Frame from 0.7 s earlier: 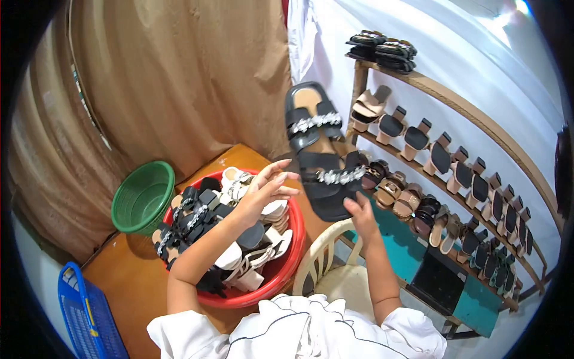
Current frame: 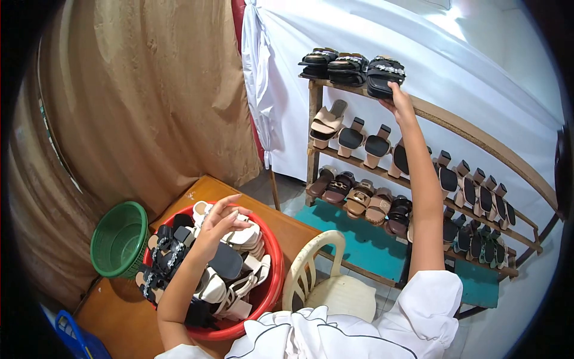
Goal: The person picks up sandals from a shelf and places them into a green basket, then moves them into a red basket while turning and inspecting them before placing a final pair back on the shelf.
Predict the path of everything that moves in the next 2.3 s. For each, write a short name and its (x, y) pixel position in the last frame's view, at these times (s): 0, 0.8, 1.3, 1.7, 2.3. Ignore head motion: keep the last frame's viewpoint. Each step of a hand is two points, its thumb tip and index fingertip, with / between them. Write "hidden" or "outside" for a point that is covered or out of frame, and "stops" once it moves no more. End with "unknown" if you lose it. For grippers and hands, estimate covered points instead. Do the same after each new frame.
pair of black jeweled sandals: (385, 76) (379, 81) stops
left hand: (233, 215)/(239, 197) (204, 225)/(208, 210) (207, 226)/(211, 211) (197, 232)/(202, 216) (156, 255)/(157, 242)
right hand: (389, 81)/(383, 86) (383, 76)/(378, 85) (382, 77)/(380, 90) (380, 89)/(385, 96) (236, 248)/(238, 225)

